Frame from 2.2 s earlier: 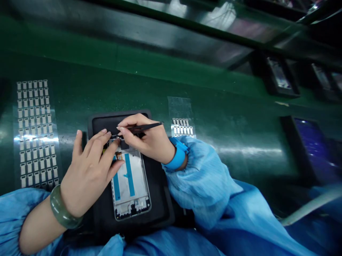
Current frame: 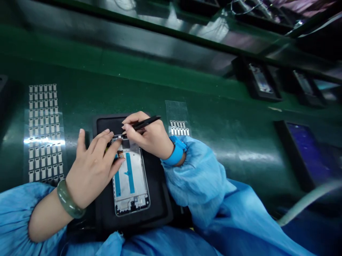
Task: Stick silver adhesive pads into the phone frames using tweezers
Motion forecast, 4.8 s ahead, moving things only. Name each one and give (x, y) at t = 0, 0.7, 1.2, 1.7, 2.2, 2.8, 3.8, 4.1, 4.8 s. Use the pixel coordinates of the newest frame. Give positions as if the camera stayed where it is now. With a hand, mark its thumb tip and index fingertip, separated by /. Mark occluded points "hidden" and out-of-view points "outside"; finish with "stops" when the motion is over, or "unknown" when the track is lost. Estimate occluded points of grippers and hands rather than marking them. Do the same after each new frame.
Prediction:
black tweezers: (142, 124) (149, 113) (165, 113) (182, 112) (202, 111) (196, 112) (207, 114) (200, 117) (198, 118)
black tray with phone frame: (131, 175) (136, 166) (140, 123) (151, 5) stops
black tray with phone frame: hidden outside outside outside outside outside (123, 170) stops
left hand: (120, 156)/(121, 141) (125, 152)/(126, 142) outside outside (16, 155)/(33, 149) (35, 148)/(33, 140) (170, 199)/(172, 177) (182, 179)/(181, 152) (182, 175)/(179, 153)
right hand: (126, 126)/(122, 126) (144, 115)/(143, 110) unknown

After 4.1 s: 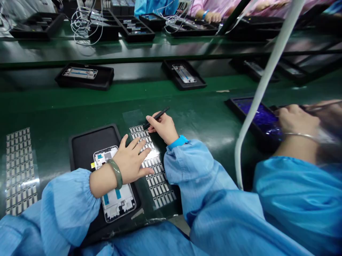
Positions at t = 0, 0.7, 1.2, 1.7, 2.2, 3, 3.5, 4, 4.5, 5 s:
black tweezers: (157, 117) (155, 118) (154, 118) (152, 118) (151, 119) (151, 118) (145, 121) (116, 136) (112, 136) (114, 137)
small silver adhesive pad: hidden hidden hidden hidden hidden (139, 131) (129, 137) (99, 157) (97, 151) (101, 151)
left hand: (155, 170)/(151, 148) (154, 166)/(150, 150) (153, 167)/(149, 150) (155, 168)/(147, 153) (156, 168)/(146, 153) (156, 168)/(147, 151) (130, 145)/(131, 145) (101, 161)/(99, 171) (96, 171)/(95, 159) (96, 172)/(98, 159)
right hand: (147, 116)/(151, 118) (145, 117)/(149, 119) (143, 118)/(148, 119) (141, 118)/(145, 119) (141, 119)/(145, 120) (141, 118)/(144, 118) (133, 119)/(135, 119) (99, 139)/(104, 136) (98, 139)/(104, 138) (101, 141)/(105, 141)

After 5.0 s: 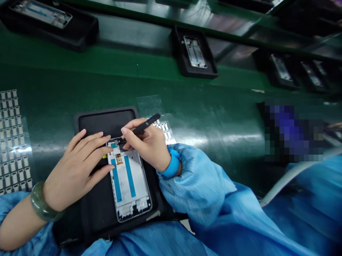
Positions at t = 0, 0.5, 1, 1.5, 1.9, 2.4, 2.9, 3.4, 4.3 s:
black tweezers: (141, 128) (140, 130) (139, 163) (146, 124) (145, 122) (141, 128) (139, 136) (141, 138) (140, 131)
left hand: (111, 166)/(112, 150) (110, 167)/(113, 150) (112, 167)/(112, 148) (112, 163)/(119, 144) stops
right hand: (123, 131)/(125, 130) (121, 133)/(124, 131) (120, 152)/(118, 152) (126, 126)/(130, 123) (124, 125)/(127, 122) (121, 131)/(121, 129) (120, 135)/(119, 135) (122, 135)/(119, 134) (121, 133)/(122, 130)

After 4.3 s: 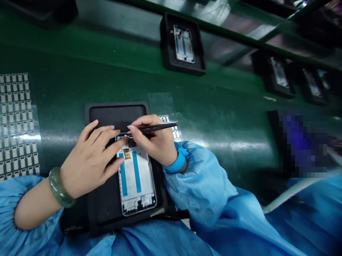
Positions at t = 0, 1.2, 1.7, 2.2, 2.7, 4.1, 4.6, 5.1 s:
black tweezers: (152, 128) (153, 129) (154, 125) (179, 110) (145, 102) hidden (209, 193) (228, 113)
black tray with phone frame: (125, 167) (125, 167) (125, 167) (125, 167) (124, 172) (93, 0) stops
black tray with phone frame: (183, 44) (183, 44) (183, 44) (183, 44) (183, 44) (178, 83) (146, 194) (146, 194)
left hand: (122, 157)/(128, 139) (122, 157)/(127, 139) (121, 157)/(127, 139) (120, 157)/(128, 143) (99, 160)/(106, 138) (89, 135)/(88, 122) (92, 137)/(94, 122) (186, 192)/(191, 170)
right hand: (132, 128)/(133, 126) (135, 126)/(136, 124) (134, 126)/(133, 122) (152, 108)/(146, 109) (144, 104)/(144, 101) (180, 113)/(173, 107) (189, 198)/(174, 192) (217, 107)/(214, 107)

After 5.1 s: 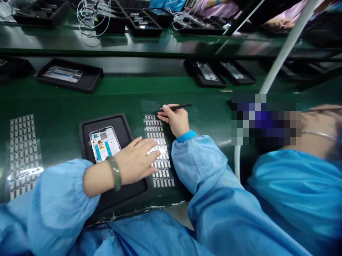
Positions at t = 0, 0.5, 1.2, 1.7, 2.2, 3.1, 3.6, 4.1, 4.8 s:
black tweezers: (174, 108) (172, 110) (170, 111) (153, 112) (117, 112) (111, 119) stops
small silver adhesive pad: hidden hidden (155, 119) (132, 125) (98, 129) (97, 133) (97, 133) (97, 134) (95, 134)
left hand: (155, 169)/(158, 153) (158, 150)/(159, 134) (159, 151)/(160, 135) (138, 127)/(135, 134) (98, 148)/(97, 146) (97, 150)/(94, 141) (97, 150)/(95, 141) (97, 148)/(100, 139) (99, 147)/(100, 136)
right hand: (164, 105)/(167, 107) (161, 107)/(164, 110) (161, 108)/(163, 110) (142, 110)/(143, 113) (102, 116)/(106, 118) (96, 125)/(102, 124) (96, 125)/(102, 125) (96, 126)/(101, 125) (98, 124)/(100, 120)

